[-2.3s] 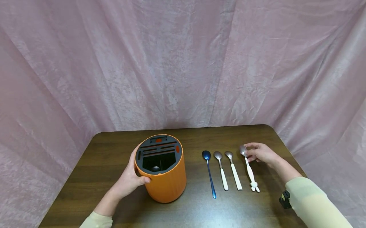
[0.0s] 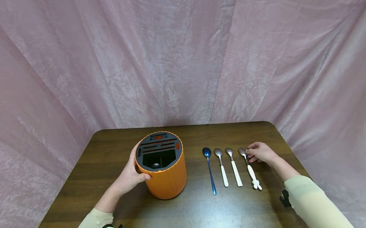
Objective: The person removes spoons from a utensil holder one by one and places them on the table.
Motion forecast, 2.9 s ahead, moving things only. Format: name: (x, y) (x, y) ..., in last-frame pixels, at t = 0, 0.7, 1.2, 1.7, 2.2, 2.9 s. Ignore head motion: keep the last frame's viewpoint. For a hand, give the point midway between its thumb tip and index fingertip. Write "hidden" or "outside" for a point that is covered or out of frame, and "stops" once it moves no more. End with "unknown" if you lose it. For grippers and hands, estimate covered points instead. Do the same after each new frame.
right hand: (245, 149) (245, 137) (240, 128) (222, 124) (203, 130) (174, 146)

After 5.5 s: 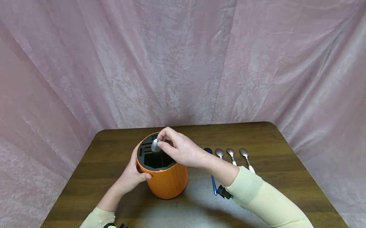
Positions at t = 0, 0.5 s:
right hand: (157, 142) (159, 134)

